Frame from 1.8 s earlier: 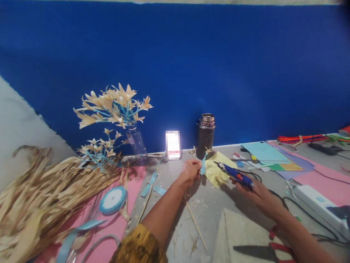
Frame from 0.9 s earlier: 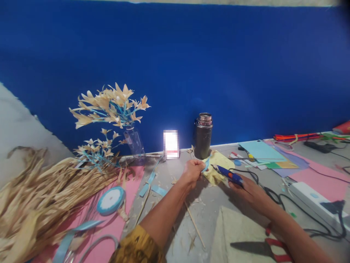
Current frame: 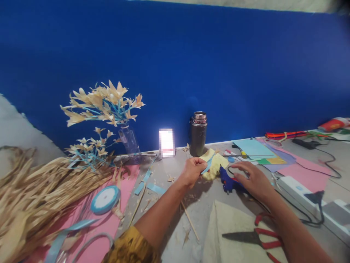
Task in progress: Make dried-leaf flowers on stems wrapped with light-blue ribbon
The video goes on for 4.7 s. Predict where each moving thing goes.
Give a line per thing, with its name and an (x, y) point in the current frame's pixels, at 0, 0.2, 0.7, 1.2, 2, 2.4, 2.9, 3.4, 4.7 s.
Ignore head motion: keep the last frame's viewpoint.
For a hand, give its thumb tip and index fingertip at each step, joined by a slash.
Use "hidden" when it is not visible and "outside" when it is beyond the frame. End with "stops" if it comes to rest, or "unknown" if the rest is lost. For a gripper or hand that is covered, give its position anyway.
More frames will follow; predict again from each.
dried-leaf flower with blue ribbon stem: (209, 164) (218, 171) (229, 177) (226, 173) (229, 173) (226, 171) (230, 176) (229, 178) (219, 172)
left hand: (210, 164)/(207, 167) (217, 171)/(215, 173) (232, 184)/(224, 180) (227, 178)/(222, 176) (228, 181)/(227, 179) (224, 176)/(223, 176) (232, 185)/(227, 181) (230, 186)/(224, 181) (220, 178)/(212, 175)
right hand: (235, 174)/(231, 169) (231, 166)/(228, 168) (237, 166)/(235, 168) (237, 165)/(230, 161) (234, 166)/(234, 167) (234, 165)/(232, 165) (235, 167)/(236, 169) (232, 168)/(232, 170) (229, 167)/(224, 169)

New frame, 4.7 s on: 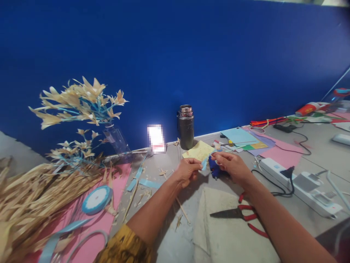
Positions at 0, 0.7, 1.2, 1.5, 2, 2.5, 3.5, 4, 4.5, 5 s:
blue hot glue gun: (215, 168) (216, 164) (206, 161) (206, 159) (207, 160) (208, 160) (215, 171) stops
dried-leaf flower with blue ribbon stem: (206, 161) (187, 154) (192, 155) (193, 154) (193, 155) (193, 155) (213, 161) (213, 158) stops
left hand: (207, 167)/(200, 165) (189, 158)/(184, 160) (191, 160)/(191, 161) (192, 160)/(191, 161) (192, 160)/(192, 162) (192, 160)/(191, 163) (210, 168)/(210, 169) (212, 168)/(206, 166) (211, 169)/(208, 168) (212, 170)/(208, 169)
right hand: (215, 155)/(211, 158) (225, 170)/(217, 163) (210, 169)/(208, 171) (211, 167)/(210, 171) (212, 166)/(215, 173) (212, 166)/(215, 173) (216, 155)/(217, 158) (220, 156)/(215, 150) (216, 156)/(220, 161) (219, 156)/(216, 152)

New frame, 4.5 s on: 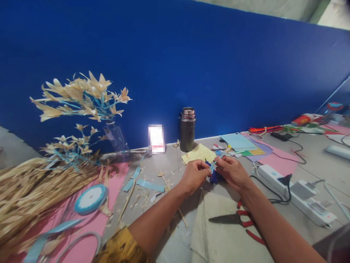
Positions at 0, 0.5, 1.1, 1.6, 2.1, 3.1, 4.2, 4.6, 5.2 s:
blue hot glue gun: (215, 174) (215, 174) (215, 174) (215, 174) (215, 174) (221, 156) (209, 162) (225, 156) (214, 174)
dried-leaf flower with blue ribbon stem: (214, 164) (215, 162) (216, 164) (216, 165) (216, 164) (188, 153) (192, 150) (183, 141) (207, 153)
left hand: (211, 172)/(209, 171) (213, 173)/(208, 172) (215, 174)/(210, 171) (215, 172)/(209, 170) (212, 171)/(207, 171) (188, 158)/(184, 160) (192, 157)/(189, 159) (184, 150)/(180, 155) (204, 161)/(199, 163)
right hand: (217, 160)/(220, 165) (220, 159)/(217, 156) (222, 158)/(218, 158) (217, 160)/(218, 164) (215, 160)/(214, 163) (221, 165)/(216, 162) (211, 170)/(209, 173) (228, 161)/(218, 166) (216, 165)/(212, 160)

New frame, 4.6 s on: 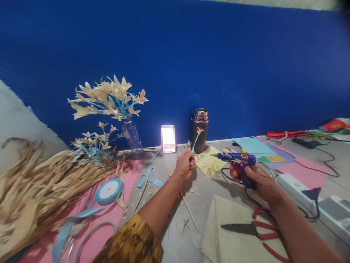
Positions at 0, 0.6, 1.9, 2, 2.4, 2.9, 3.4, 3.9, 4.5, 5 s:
blue hot glue gun: (241, 161) (226, 178) stops
dried-leaf flower with blue ribbon stem: (195, 142) (221, 156) (231, 163) (231, 164) (232, 165) (230, 166) (230, 167) (233, 166) (232, 166) (235, 166)
left hand: (196, 152)/(192, 156) (218, 164)/(212, 165) (222, 175)/(218, 174) (219, 171)/(215, 173) (214, 162)/(210, 161) (225, 173)/(223, 173) (224, 171)/(220, 173) (215, 166)/(216, 170) (225, 174)/(225, 175) (230, 176)/(225, 176)
right hand: (244, 166)/(232, 170) (229, 169)/(225, 164) (234, 164)/(234, 165) (236, 162)/(236, 164) (235, 161)/(233, 163) (234, 163)/(233, 166) (233, 164)/(231, 166) (237, 164)/(234, 164) (231, 163)/(230, 166) (236, 168)/(233, 168)

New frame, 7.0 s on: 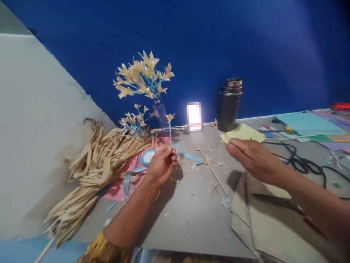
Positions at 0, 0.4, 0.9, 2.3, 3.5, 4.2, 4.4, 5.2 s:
dried-leaf flower with blue ribbon stem: (170, 131) (176, 137) (185, 140) (194, 140) (202, 146) (205, 141) stops
left hand: (175, 148)/(170, 151) (178, 151)/(176, 157) (187, 153)/(183, 157) (193, 153)/(192, 157) (199, 157)/(195, 163) (199, 158)/(198, 166) (197, 157)/(196, 166) (202, 166)/(199, 172)
right hand: (226, 144)/(241, 157) (202, 165)/(200, 167) (200, 156)/(200, 161) (203, 154)/(201, 157) (196, 159)/(200, 161) (199, 152)/(200, 159) (198, 152)/(200, 159) (199, 153)/(205, 159)

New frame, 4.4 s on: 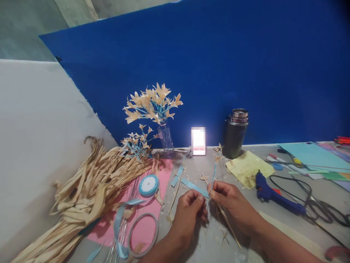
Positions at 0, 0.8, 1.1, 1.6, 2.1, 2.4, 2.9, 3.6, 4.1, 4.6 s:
dried-leaf flower with blue ribbon stem: (214, 173) (213, 175) (211, 174) (207, 174) (204, 175) (199, 179) (166, 170) (189, 176) (193, 173) (182, 153)
left hand: (206, 194)/(204, 205) (212, 206)/(208, 214) (211, 207)/(209, 214) (212, 208)/(210, 215) (214, 207)/(211, 209) (196, 188)/(197, 190) (177, 175)/(172, 178) (198, 190)/(196, 185) (206, 197)/(203, 203) (189, 174)/(184, 178)
right hand: (209, 191)/(210, 199) (209, 191)/(215, 198) (208, 193)/(215, 199) (207, 195)/(212, 201) (205, 196)/(209, 203) (208, 201)/(211, 207) (207, 226)/(204, 232) (200, 208)/(205, 216) (201, 210)/(205, 218) (208, 191)/(215, 205)

